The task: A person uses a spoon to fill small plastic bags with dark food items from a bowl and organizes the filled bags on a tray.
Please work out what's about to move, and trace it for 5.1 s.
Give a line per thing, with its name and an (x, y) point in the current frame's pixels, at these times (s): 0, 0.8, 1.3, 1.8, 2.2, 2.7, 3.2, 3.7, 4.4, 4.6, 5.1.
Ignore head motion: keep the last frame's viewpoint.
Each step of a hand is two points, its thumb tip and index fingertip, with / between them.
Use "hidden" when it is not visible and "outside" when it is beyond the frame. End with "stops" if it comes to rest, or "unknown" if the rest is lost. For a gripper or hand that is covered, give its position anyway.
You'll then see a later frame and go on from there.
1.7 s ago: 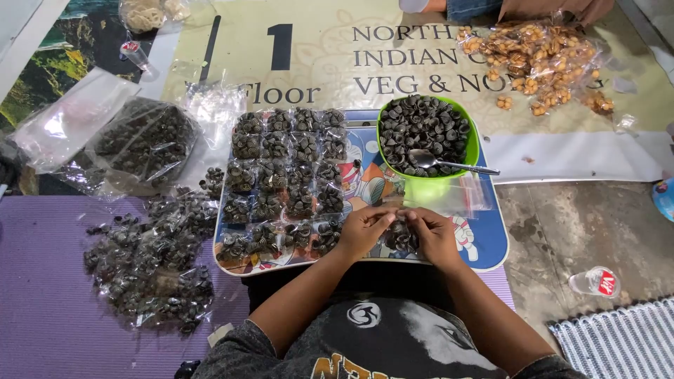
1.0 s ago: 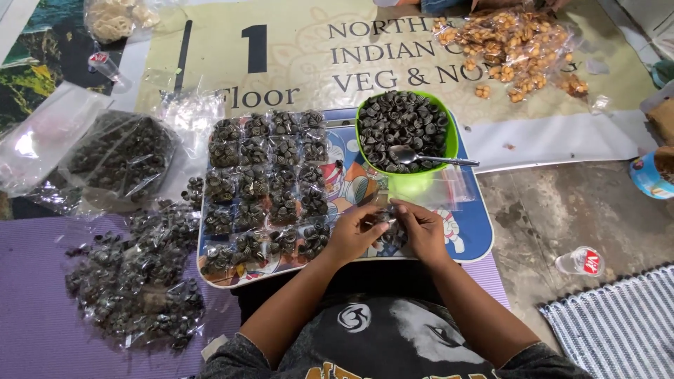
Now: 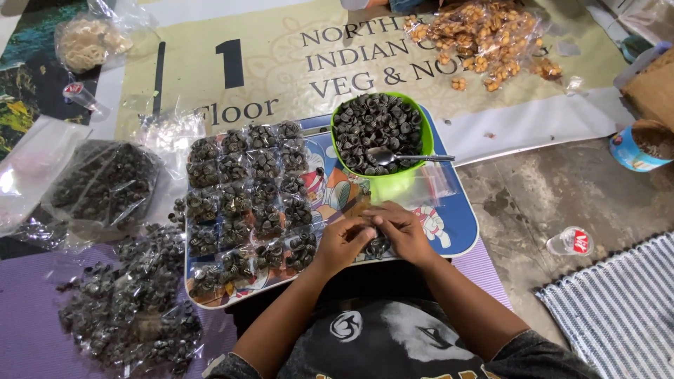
small clear bag filled with dark snacks: (375, 242) (358, 231) (354, 221) (292, 197) (245, 191) (241, 196) (230, 194) stops
small clear plastic bag: hidden hidden hidden hidden hidden hidden hidden (412, 181) (409, 185) (404, 189) (357, 210)
left hand: (371, 230)/(372, 224) (357, 220)/(355, 221) (359, 224)/(355, 206) (300, 198)/(287, 189) (264, 182)/(268, 182) (291, 200)/(273, 191) (374, 218)/(371, 220) (365, 216)/(363, 215) (364, 212)/(365, 209) (364, 213)/(364, 209) (372, 224)/(363, 194)
right hand: (373, 220)/(363, 214) (367, 235)/(355, 212) (352, 247)/(355, 204) (371, 236)/(381, 191) (366, 239)/(370, 194) (367, 238)/(368, 195) (380, 213)/(388, 194) (399, 203)/(397, 191) (405, 197)/(408, 194) (405, 197)/(408, 197) (400, 203)/(394, 196)

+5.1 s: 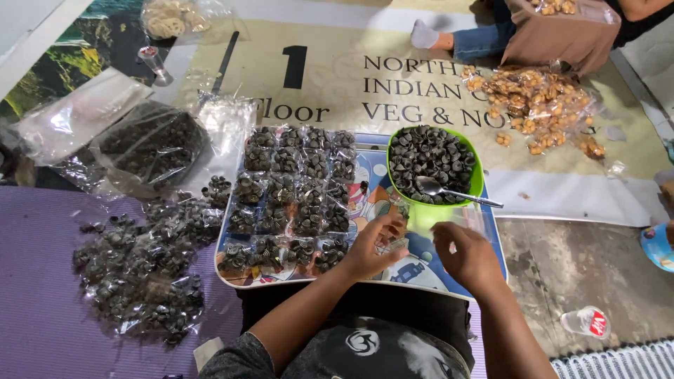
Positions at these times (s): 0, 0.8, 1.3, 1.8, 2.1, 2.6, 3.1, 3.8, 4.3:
small clear plastic bag: (394, 236) (412, 258) (418, 244) (415, 246) (411, 247) (412, 255) stops
left hand: (407, 253)/(403, 222) (411, 265)/(406, 241) (404, 253)/(403, 240) (403, 249)/(406, 248) (405, 249)/(404, 247) (409, 257)/(409, 233) (403, 257)/(404, 232) (402, 250)/(406, 249) (399, 247)/(405, 240)
right hand: (439, 239)/(435, 231) (424, 260)/(423, 258) (424, 252)/(422, 257) (420, 256)/(416, 255) (417, 253)/(414, 256) (414, 254)/(423, 272) (414, 259)/(411, 253) (421, 254)/(420, 235) (417, 257)/(427, 251)

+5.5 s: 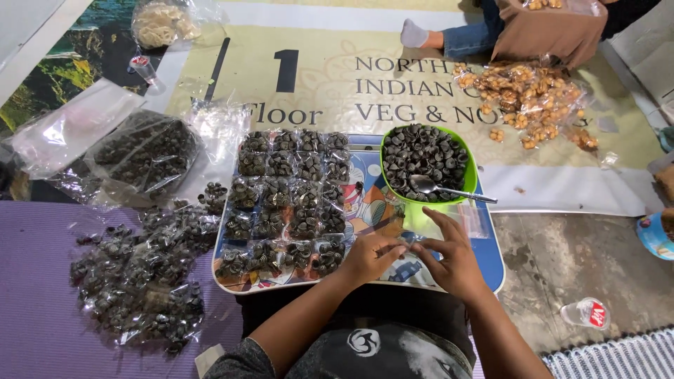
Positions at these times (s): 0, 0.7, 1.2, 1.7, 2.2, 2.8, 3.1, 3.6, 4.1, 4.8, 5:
small clear plastic bag: (408, 244) (405, 241) (400, 237) (399, 235) (400, 232) (401, 233) (393, 230) (389, 228) stops
metal spoon: (449, 191) (449, 191) (443, 190) (444, 187) (459, 168) (447, 173) (444, 178) (447, 168) (450, 178) (460, 172) (460, 173)
left hand: (402, 246)/(405, 243) (401, 249)/(397, 230) (393, 239)/(395, 235) (391, 239)/(391, 237) (390, 237)/(392, 237) (390, 236)/(392, 234) (383, 232)/(386, 232) (380, 233)/(383, 231) stops
right hand: (413, 244)/(411, 246) (418, 242)/(411, 242) (454, 190)/(457, 183) (462, 190)/(462, 183) (488, 161)/(478, 158) (461, 167)/(452, 163) (451, 177)/(455, 174) (465, 168)/(471, 166) (463, 175)/(464, 172) (464, 170)/(480, 173) (464, 170)/(475, 170)

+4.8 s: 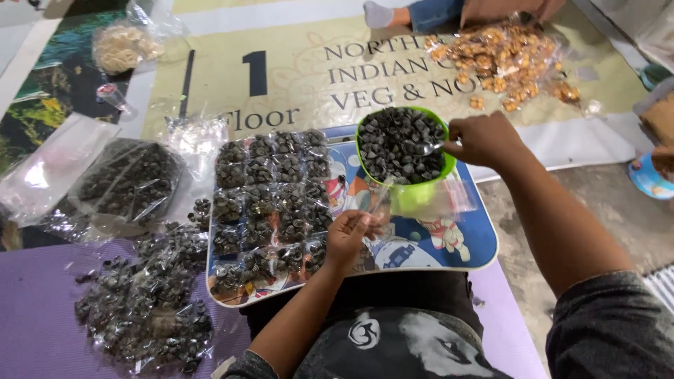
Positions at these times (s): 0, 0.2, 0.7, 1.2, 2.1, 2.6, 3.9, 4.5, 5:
metal spoon: (439, 145) (437, 147) (422, 169) (420, 171) (392, 196) (402, 189) (435, 150) (456, 145) (454, 145)
left hand: (367, 217)/(370, 218) (365, 219)/(369, 218) (363, 219)/(367, 217) (364, 220)/(369, 218) (373, 220)/(372, 206) (375, 224)/(372, 214) stops
right hand: (443, 142)/(460, 143) (441, 143)/(453, 141) (429, 166)/(438, 159) (426, 170)/(433, 161) (400, 189)/(407, 183) (406, 183)/(421, 179) (454, 146)/(452, 148) (479, 135)/(476, 145) (476, 136)/(468, 149)

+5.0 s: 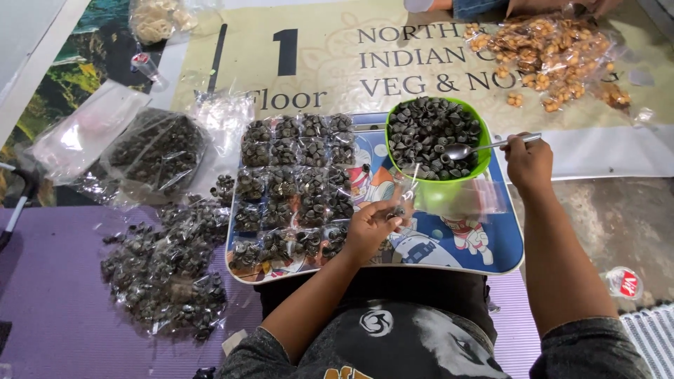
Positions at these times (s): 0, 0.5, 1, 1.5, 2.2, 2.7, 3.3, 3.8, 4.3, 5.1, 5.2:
metal spoon: (490, 145) (486, 149) (484, 141) (466, 152) (489, 145) (472, 161) (435, 185) (440, 191) (494, 143) (481, 133) (484, 135)
right hand: (515, 137)/(504, 150) (517, 140)/(505, 151) (507, 136)/(498, 142) (491, 148)/(480, 157) (526, 137)/(513, 147) (506, 150)/(494, 164) (453, 171)/(449, 185) (464, 193)/(461, 188) (518, 137)/(516, 146) (498, 134)/(498, 138) (504, 136)/(500, 141)

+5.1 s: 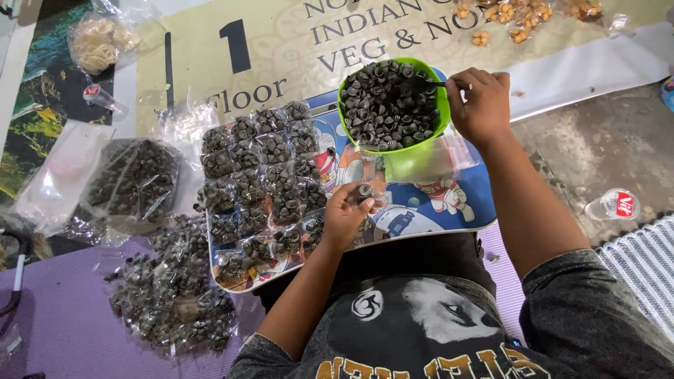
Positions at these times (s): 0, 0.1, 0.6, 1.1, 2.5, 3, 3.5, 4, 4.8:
metal spoon: (434, 84) (438, 85) (442, 85) (451, 86) (413, 120) (433, 99) (423, 112) (419, 119) (419, 119)
right hand: (449, 82)/(450, 87) (457, 83)/(454, 89) (469, 75)/(456, 87) (482, 71)/(469, 86) (435, 100)/(431, 112) (460, 83)/(450, 103) (434, 119)/(453, 121) (314, 304)/(296, 281) (455, 108)/(479, 92)

